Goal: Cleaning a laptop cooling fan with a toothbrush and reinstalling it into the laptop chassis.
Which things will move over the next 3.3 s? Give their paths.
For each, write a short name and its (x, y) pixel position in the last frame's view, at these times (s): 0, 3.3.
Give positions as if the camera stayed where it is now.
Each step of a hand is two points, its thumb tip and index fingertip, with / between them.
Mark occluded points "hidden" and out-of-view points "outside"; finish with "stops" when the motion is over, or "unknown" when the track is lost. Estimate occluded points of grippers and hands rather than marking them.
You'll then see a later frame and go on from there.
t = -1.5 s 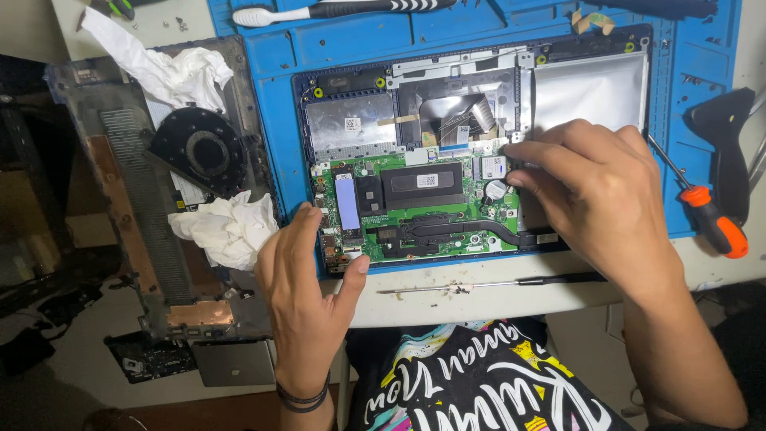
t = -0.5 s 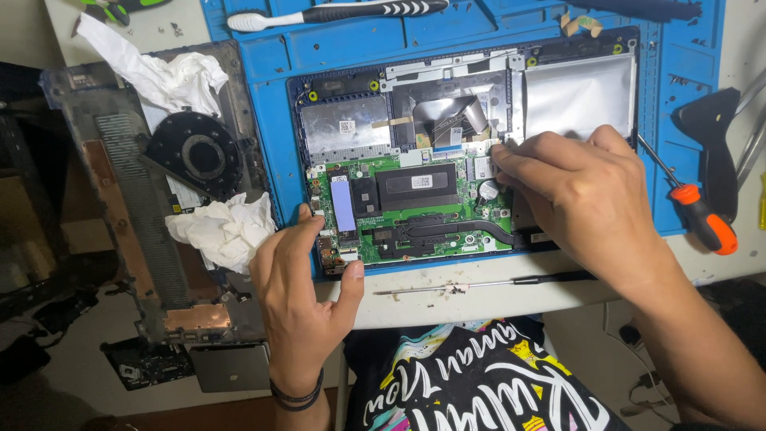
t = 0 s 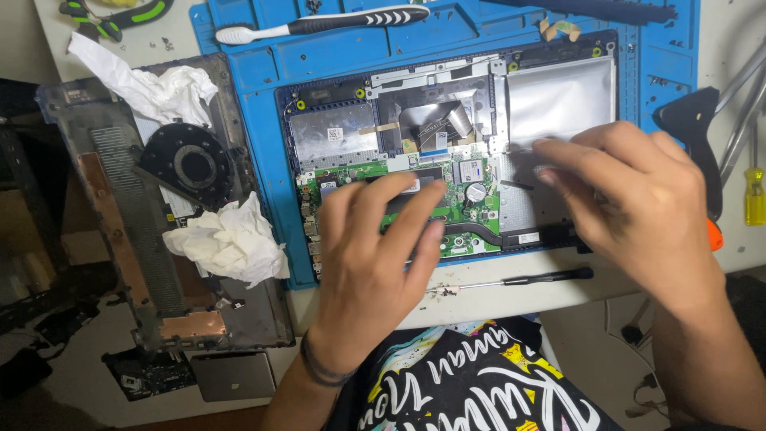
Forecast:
left hand: (436, 217)/(435, 186) (486, 212)/(485, 181)

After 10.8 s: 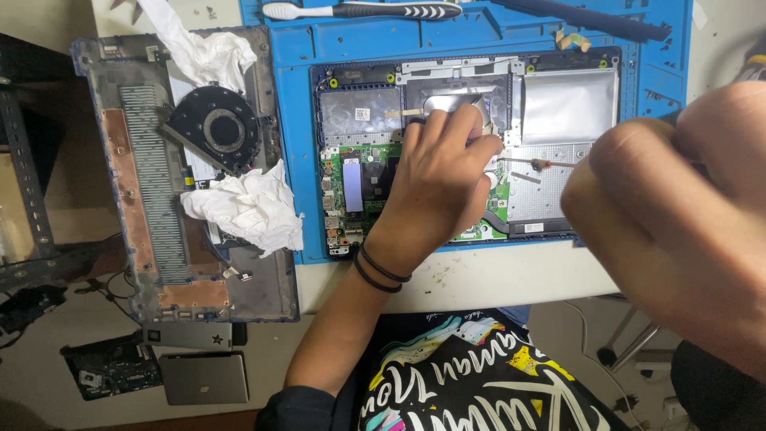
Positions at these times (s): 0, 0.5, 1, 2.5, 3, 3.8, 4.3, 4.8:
thin precision screwdriver with dark blue handle: hidden hidden (596, 301) (555, 273) stops
large crumpled white tissue: (244, 208) (244, 208) (244, 208) (163, 299) (173, 278) (181, 280) stops
small scrap of white tissue: hidden hidden hidden (237, 239) (281, 258) stops
short black cable with connectors: (221, 257) (221, 257) (221, 257) (221, 257) (308, 255) (484, 251) (484, 262) (494, 277)
left hand: (452, 178)/(472, 167) (445, 177)/(464, 172) (429, 199)/(460, 175) (177, 279)/(169, 277) (200, 263)/(202, 261) (466, 291)/(467, 292) (454, 315)/(448, 263) (470, 299)/(454, 250)

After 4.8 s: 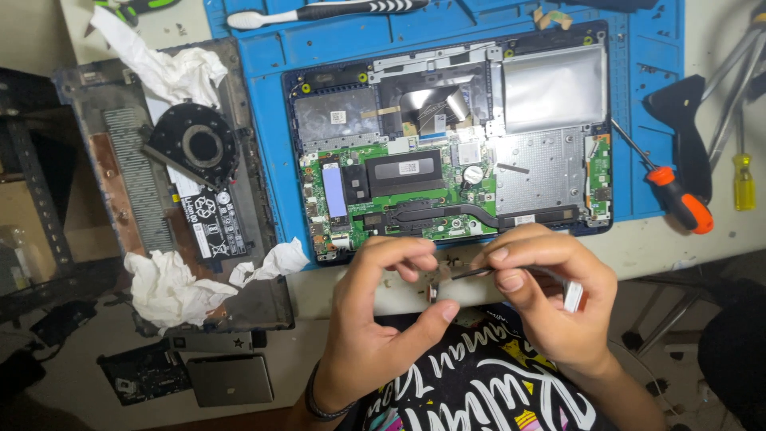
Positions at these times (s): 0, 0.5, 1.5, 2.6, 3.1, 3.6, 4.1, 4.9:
large crumpled white tissue: (174, 292) (174, 292) (174, 292) (360, 256) (419, 247) (423, 238) (451, 187) (432, 250)
short black cable with connectors: (481, 272) (506, 286) (441, 283) (345, 255) (375, 243) (406, 230) (416, 256) (386, 241)
left hand: (449, 298)/(429, 249) (477, 308)/(492, 270) (433, 311)/(444, 315) (331, 304)/(338, 298) (413, 278)/(398, 289) (397, 272)/(390, 291) (401, 277)/(405, 287) (370, 248)/(394, 244)
right hand: (506, 274)/(497, 260) (522, 298)/(532, 295) (459, 315)/(448, 258) (383, 290)/(379, 300) (418, 262)/(410, 213) (427, 253)/(428, 204) (465, 198)/(473, 171) (433, 257)/(431, 234)

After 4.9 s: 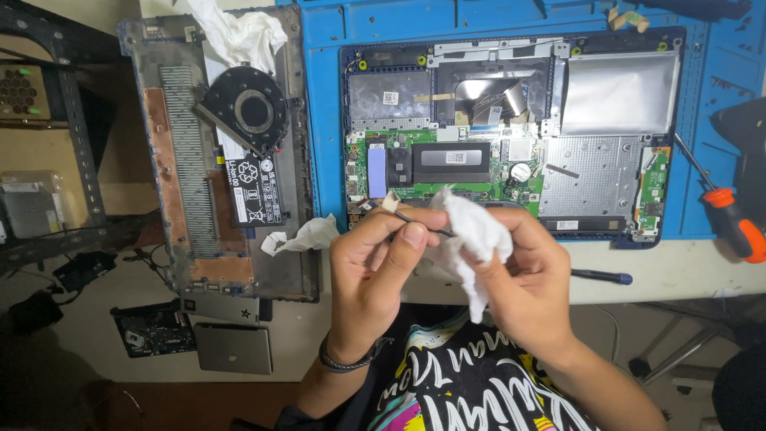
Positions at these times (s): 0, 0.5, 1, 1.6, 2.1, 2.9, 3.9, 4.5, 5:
large crumpled white tissue: (472, 242) (474, 244) (483, 230) (490, 225) (530, 198) (503, 253) (261, 233) (245, 220) (245, 220)
short black cable with connectors: (425, 227) (417, 221) (418, 246) (393, 236) (407, 242) (432, 255) (164, 360) (350, 251) (567, 223)
left hand: (417, 230)/(439, 230) (400, 223)/(422, 211) (383, 244)/(413, 250) (398, 244)/(428, 254) (422, 254)/(433, 262) (421, 253)/(443, 254) (143, 373)/(181, 349) (355, 256)/(376, 233) (571, 232)/(585, 206)
right hand: (473, 249)/(473, 226) (469, 266)/(475, 228) (527, 250)/(488, 213) (487, 248)/(492, 223) (537, 211)/(547, 189) (508, 273)/(492, 243) (258, 232)/(259, 287) (452, 260)/(452, 225) (577, 227)/(576, 225)

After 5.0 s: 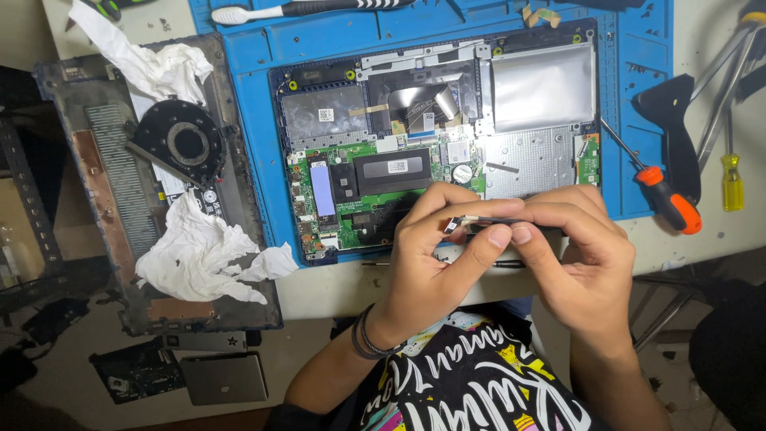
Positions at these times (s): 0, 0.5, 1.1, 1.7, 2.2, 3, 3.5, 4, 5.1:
short black cable with connectors: (503, 221) (502, 215) (494, 217) (532, 149) (531, 136) (540, 135) (510, 137) (502, 139) (499, 139)
left hand: (503, 231)/(514, 204) (485, 220)/(491, 210) (473, 225)/(478, 215) (452, 234)/(445, 195) (450, 192)/(476, 170) (461, 148)/(469, 164) (440, 166)/(461, 154) (441, 169)/(460, 160) (446, 170)/(460, 165)
right hand: (515, 223)/(514, 221) (514, 220)/(511, 198) (517, 226)/(524, 198) (563, 159)/(540, 151) (556, 135)/(547, 130) (584, 139)/(551, 130) (543, 142)/(528, 137) (538, 140)/(529, 143) (518, 139)/(528, 141)

